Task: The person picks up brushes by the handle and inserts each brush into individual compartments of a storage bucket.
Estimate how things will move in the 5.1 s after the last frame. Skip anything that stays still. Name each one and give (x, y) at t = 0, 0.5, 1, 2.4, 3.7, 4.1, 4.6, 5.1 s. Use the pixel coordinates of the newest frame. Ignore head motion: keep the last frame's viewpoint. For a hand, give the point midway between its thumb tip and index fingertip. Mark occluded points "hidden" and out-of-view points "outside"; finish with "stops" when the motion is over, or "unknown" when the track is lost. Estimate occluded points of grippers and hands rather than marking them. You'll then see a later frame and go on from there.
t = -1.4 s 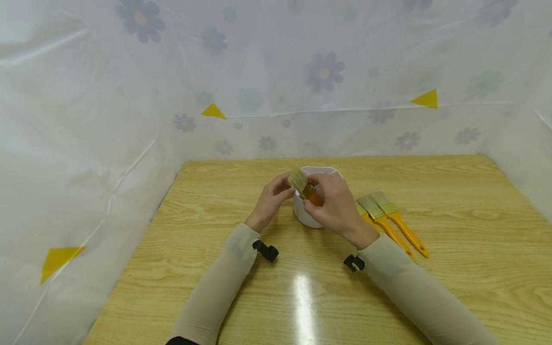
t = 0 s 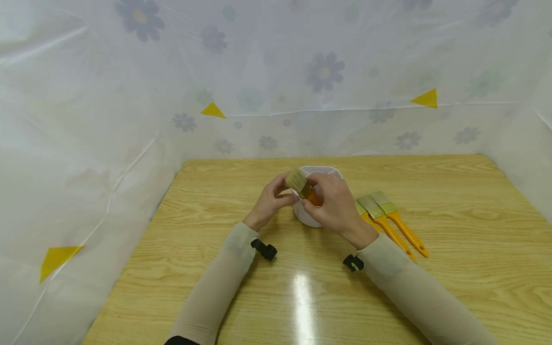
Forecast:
right hand: (307, 190) (308, 190) (309, 189) (335, 169) (348, 160) (351, 163) (359, 166) (368, 169)

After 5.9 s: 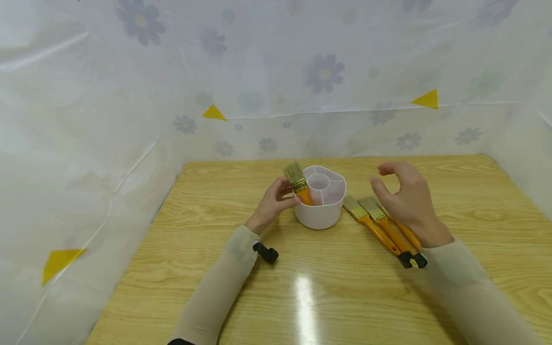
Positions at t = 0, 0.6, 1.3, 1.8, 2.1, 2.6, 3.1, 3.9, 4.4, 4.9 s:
right hand: (380, 174) (388, 179) (390, 183) (390, 186) (392, 186) (389, 192) (389, 199) (391, 204) (391, 209) (391, 213)

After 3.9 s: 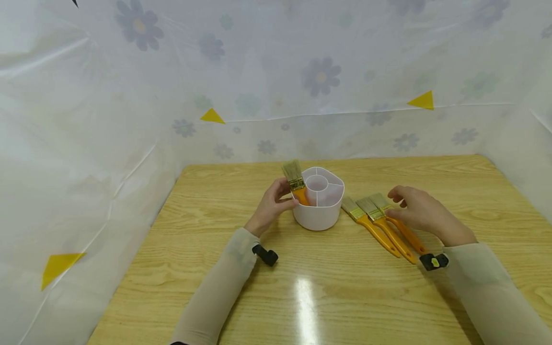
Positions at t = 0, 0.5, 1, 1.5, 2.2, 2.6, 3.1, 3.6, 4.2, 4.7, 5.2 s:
right hand: (389, 204) (389, 209) (389, 214) (389, 216) (395, 212) stops

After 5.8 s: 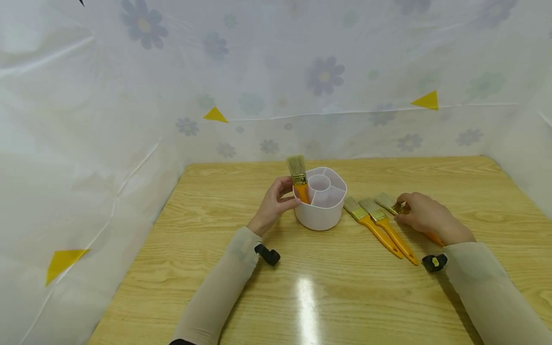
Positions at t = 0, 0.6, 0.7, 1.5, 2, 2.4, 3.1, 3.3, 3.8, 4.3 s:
orange-handled paint brush: (405, 215) (404, 214) (404, 214) (405, 209) (404, 202) (403, 199) (402, 198) (401, 198) (400, 197) (398, 194)
right hand: (396, 213) (397, 212) (396, 211) (397, 206) (398, 200) (397, 197) (396, 195) (396, 194) (394, 192) (393, 190)

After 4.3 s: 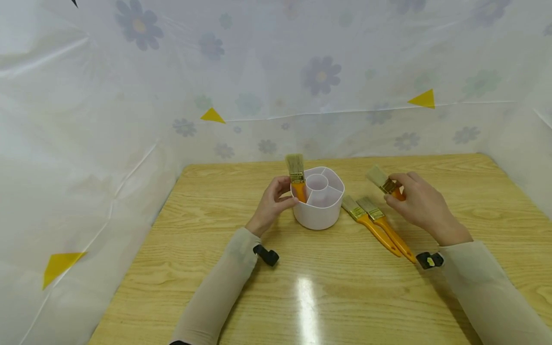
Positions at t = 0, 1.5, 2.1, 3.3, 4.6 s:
orange-handled paint brush: (396, 193) (394, 189) (393, 188) (391, 188) (383, 186)
right hand: (390, 189) (389, 183) (388, 183) (386, 182) (377, 180)

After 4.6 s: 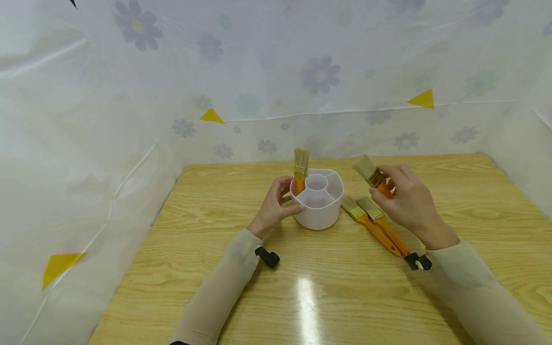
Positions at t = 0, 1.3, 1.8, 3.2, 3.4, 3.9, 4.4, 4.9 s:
orange-handled paint brush: (382, 186) (364, 185) (359, 184) (347, 182) (347, 181) (343, 181) (340, 180) (335, 178)
right hand: (376, 180) (359, 179) (353, 179) (342, 176) (341, 176) (337, 175) (335, 175) (330, 173)

